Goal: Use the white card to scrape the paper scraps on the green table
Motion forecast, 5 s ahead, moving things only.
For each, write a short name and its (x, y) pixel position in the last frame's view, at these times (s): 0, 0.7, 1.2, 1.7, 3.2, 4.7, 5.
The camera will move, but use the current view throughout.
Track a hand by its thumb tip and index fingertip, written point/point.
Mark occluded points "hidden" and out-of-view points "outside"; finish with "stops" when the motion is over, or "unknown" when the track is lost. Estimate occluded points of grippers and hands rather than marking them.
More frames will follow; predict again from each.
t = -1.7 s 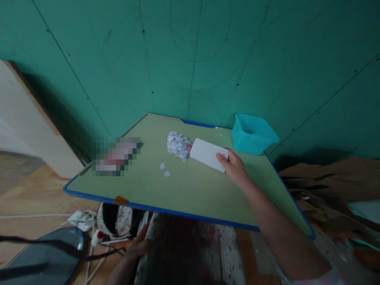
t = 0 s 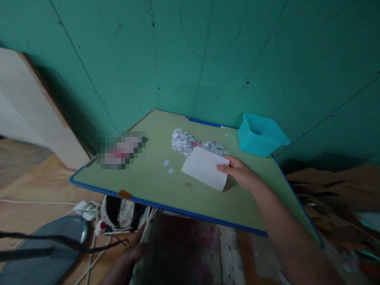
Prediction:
white card: (206, 169) (199, 178) (195, 184) (194, 187) (195, 182) (193, 182) (211, 156)
left hand: (147, 245)/(150, 227) (148, 233)/(151, 223) (146, 236)/(146, 223) (149, 240)/(154, 218) (151, 242)/(152, 224) (153, 241)/(157, 215) (154, 241)/(158, 216)
right hand: (217, 167)/(214, 162) (212, 175)/(209, 170) (208, 183)/(204, 177) (208, 186)/(205, 181) (208, 179)/(206, 175) (209, 179)/(207, 174) (223, 159)/(221, 153)

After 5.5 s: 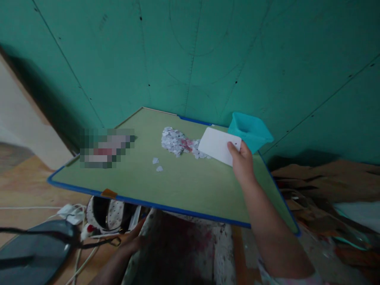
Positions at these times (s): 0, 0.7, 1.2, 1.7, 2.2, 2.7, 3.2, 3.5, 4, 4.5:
white card: (220, 146) (210, 148) (205, 149) (203, 152) (214, 150) (208, 150) (202, 154) (208, 150) (198, 152) (190, 159)
pile of paper scraps: (180, 143) (178, 143) (175, 141) (174, 141) (176, 143) (175, 142) (173, 141) (175, 142) (172, 140) (178, 140)
left hand: (146, 235)/(149, 220) (144, 238)/(147, 216) (145, 239)/(149, 216) (145, 237)/(150, 215) (145, 238)/(149, 215) (144, 236)/(151, 214) (145, 235)/(152, 214) (144, 236)/(153, 213) stops
right hand: (231, 144)/(229, 139) (218, 148)/(217, 145) (215, 149)/(213, 148) (213, 151)/(211, 147) (222, 147)/(222, 144) (217, 149)/(217, 144) (213, 151)/(211, 145) (218, 149)/(216, 144) (208, 150)/(207, 144) (201, 157)/(199, 153)

